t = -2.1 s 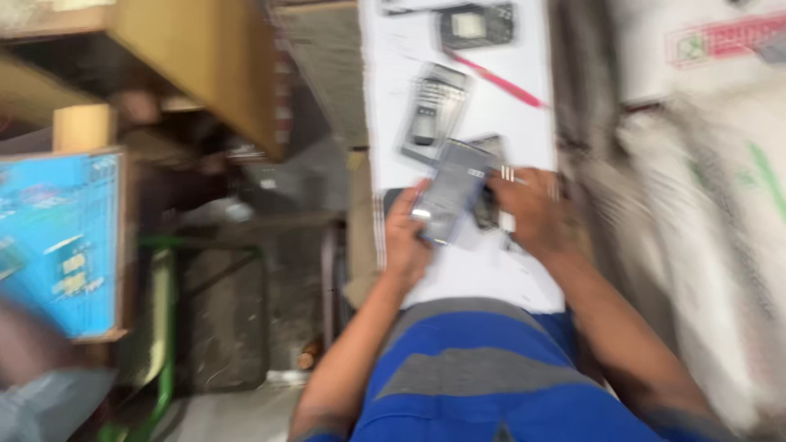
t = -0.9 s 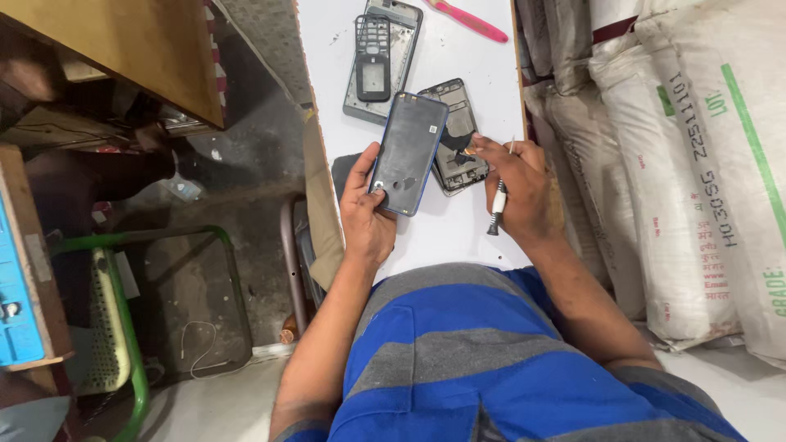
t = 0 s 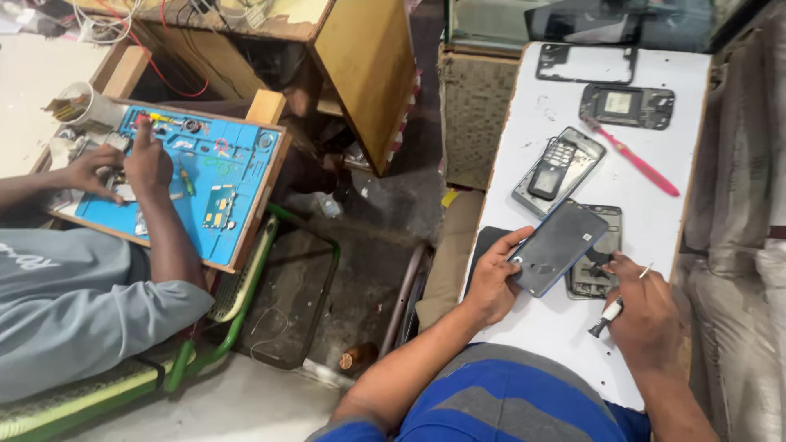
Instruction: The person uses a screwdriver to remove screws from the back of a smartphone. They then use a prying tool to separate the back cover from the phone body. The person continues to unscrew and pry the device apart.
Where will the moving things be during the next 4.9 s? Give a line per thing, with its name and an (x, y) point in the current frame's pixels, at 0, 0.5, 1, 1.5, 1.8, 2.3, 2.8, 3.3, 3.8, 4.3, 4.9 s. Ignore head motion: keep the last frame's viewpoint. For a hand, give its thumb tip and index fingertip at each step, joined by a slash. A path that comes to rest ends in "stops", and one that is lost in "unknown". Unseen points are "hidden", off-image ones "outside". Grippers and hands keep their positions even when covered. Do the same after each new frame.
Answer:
black smartphone with blue edge: (556, 248) (557, 248) (559, 247) (559, 245) (558, 246) (566, 256) (575, 289) (567, 276) (527, 271) (530, 278) (546, 287)
white and black precision screwdriver: (614, 308) (611, 307) (605, 308) (603, 314) (645, 341) (627, 332) (670, 325) (649, 330) (576, 349) (619, 343) (567, 327)
left hand: (518, 267)/(531, 231) (519, 267)/(532, 231) (520, 265)/(533, 231) (521, 257)/(535, 230) (523, 272)/(531, 233) (524, 271)/(540, 236) (532, 272)/(558, 247) (494, 254)/(535, 247) (506, 234)/(555, 239) (504, 234)/(559, 256) (516, 249)/(570, 264)
right hand: (617, 286)/(614, 263) (612, 284)/(609, 262) (618, 284)/(600, 266) (606, 281)/(604, 258) (639, 318)/(620, 282) (620, 302)/(615, 285) (646, 302)/(642, 282) (620, 304)/(636, 290) (543, 328)/(538, 314) (592, 310)/(583, 299) (541, 302)/(547, 288)

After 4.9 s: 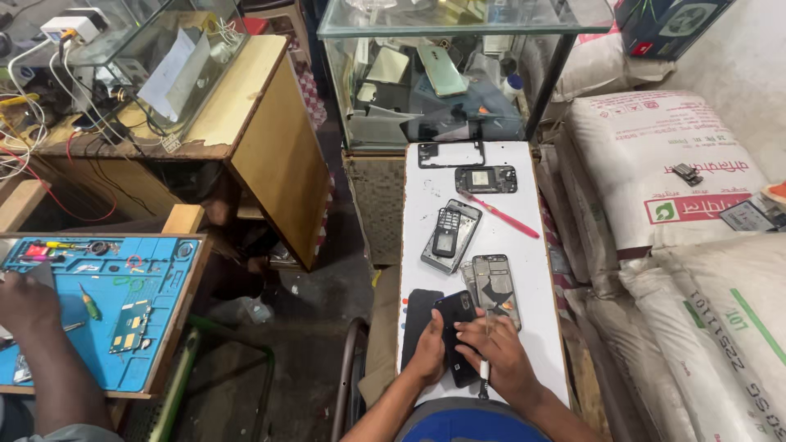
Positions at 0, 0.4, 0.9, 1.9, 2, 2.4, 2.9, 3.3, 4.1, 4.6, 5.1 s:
black smartphone with blue edge: (462, 336) (467, 340) (469, 339) (463, 337) (463, 338) (463, 337) (463, 339) (464, 340) (464, 333) (448, 332) (437, 330)
white and black precision screwdriver: (485, 366) (486, 358) (487, 344) (478, 341) (479, 342) (480, 342) (479, 346) (479, 347) (476, 343) (496, 338) (518, 323)
left hand: (430, 308)/(476, 313) (441, 318)/(473, 319) (451, 325)/(475, 322) (455, 329)/(472, 319) (452, 331)/(470, 315) (451, 327)/(467, 310) (453, 329)/(471, 313) (452, 333)/(474, 313) (451, 325)/(463, 304) (410, 304)/(457, 301) (398, 304)/(443, 291)
right hand: (460, 350)/(461, 334) (459, 346)/(466, 329) (465, 332)/(470, 314) (450, 333)/(464, 319) (450, 332)/(465, 320) (456, 333)/(466, 319) (453, 336)/(467, 317) (458, 333)/(468, 323) (459, 329)/(464, 321) (474, 319)/(480, 315) (495, 301)/(505, 297)

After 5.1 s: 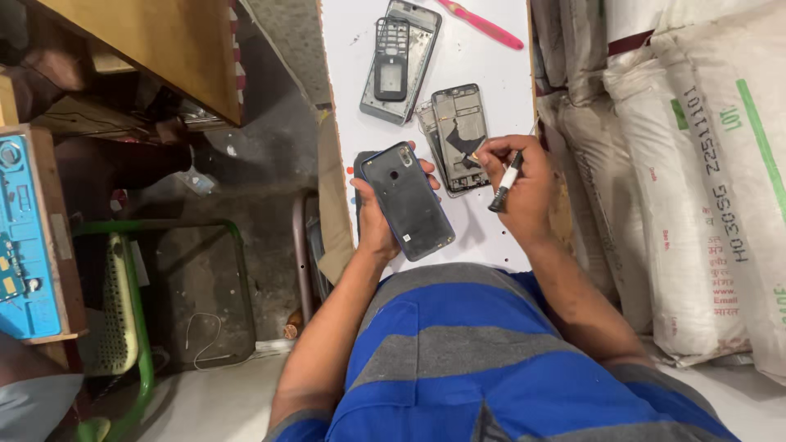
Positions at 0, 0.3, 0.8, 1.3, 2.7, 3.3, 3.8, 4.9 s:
black smartphone with blue edge: (408, 201) (410, 205) (410, 205) (420, 208) (426, 219) (425, 215) (430, 218) (420, 214)
white and black precision screwdriver: (510, 176) (502, 176) (541, 202) (483, 227) (476, 212) (495, 207) (458, 212) (523, 194)
left hand: (350, 180)/(410, 147) (353, 181)/(414, 148) (354, 178)/(422, 150) (371, 186)/(441, 169) (385, 190)/(438, 165) (380, 185)/(436, 162) (392, 195)/(432, 156) (371, 183)/(424, 149)
right hand: (479, 152)/(492, 144) (487, 152)/(487, 144) (524, 178)/(510, 159) (458, 214)/(463, 199) (447, 198)/(443, 181) (461, 197)/(458, 186) (441, 206)/(424, 193) (487, 188)/(493, 179)

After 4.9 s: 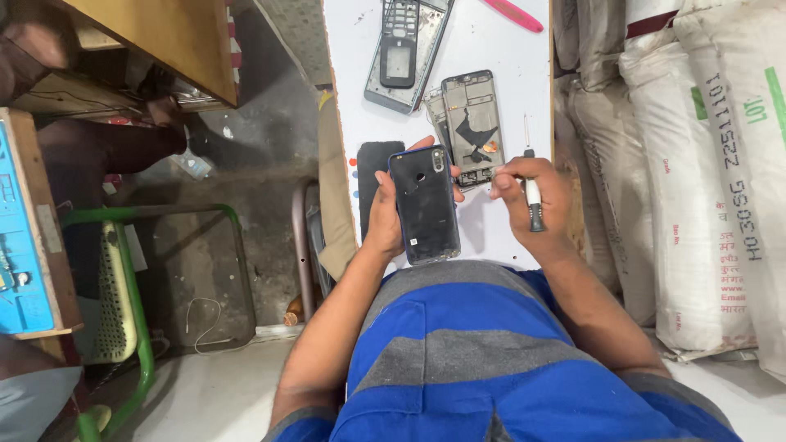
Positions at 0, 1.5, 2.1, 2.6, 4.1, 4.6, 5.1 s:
white and black precision screwdriver: (532, 187) (486, 209) (471, 224) (489, 216) (520, 215) (459, 225) (465, 218)
left hand: (374, 173)/(430, 137) (388, 181)/(426, 164) (384, 186)/(436, 144) (380, 181)/(421, 163) (381, 172)/(443, 170) (375, 172)/(435, 150) (380, 171)/(430, 134)
right hand: (495, 179)/(501, 170) (454, 197)/(453, 192) (447, 225)/(442, 211) (463, 196)/(459, 196) (535, 226)/(483, 176) (431, 223)/(433, 208) (437, 209)/(436, 201)

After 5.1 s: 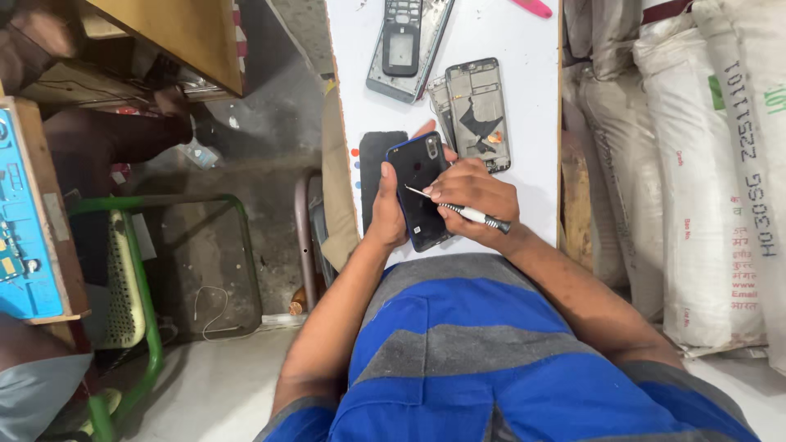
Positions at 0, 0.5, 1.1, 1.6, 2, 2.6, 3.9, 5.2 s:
black smartphone with blue edge: (424, 192) (423, 189) (424, 187) (425, 187) (425, 185) (433, 189) (443, 187) (450, 206)
white and black precision screwdriver: (467, 212) (462, 218) (460, 218) (459, 220) (459, 217) (481, 208) (482, 208) (501, 201)
left hand: (380, 165)/(432, 127) (386, 167)/(423, 133) (390, 164)/(423, 130) (391, 162)/(423, 128) (393, 159)/(424, 127) (389, 158)/(438, 140) (424, 155)/(429, 154) (449, 181)/(449, 158)
right hand: (439, 203)/(437, 195) (434, 203)/(433, 202) (434, 201)/(432, 196) (434, 202)/(435, 199) (436, 200)/(434, 196) (452, 195)/(456, 186) (454, 192)/(454, 187) (474, 185)/(475, 170)

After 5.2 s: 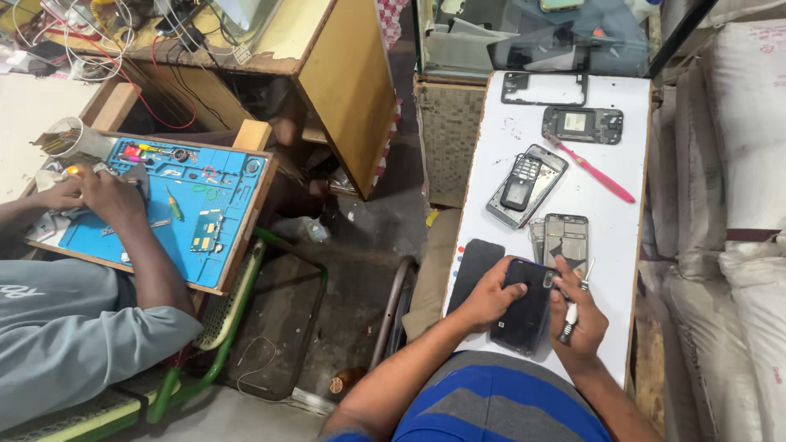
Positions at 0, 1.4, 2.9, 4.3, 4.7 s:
black smartphone with blue edge: (524, 306) (532, 308) (518, 301) (515, 291) (514, 292)
white and black precision screwdriver: (574, 309) (581, 302) (568, 297) (549, 323) (543, 323)
left hand: (526, 288)/(530, 271) (534, 295)/(539, 262) (504, 260)/(535, 260) (493, 246)/(531, 246) (493, 250)/(524, 248)
right hand: (553, 290)/(557, 278) (561, 283)/(562, 274) (548, 280)/(552, 271) (525, 304)/(527, 299) (521, 306)/(521, 301)

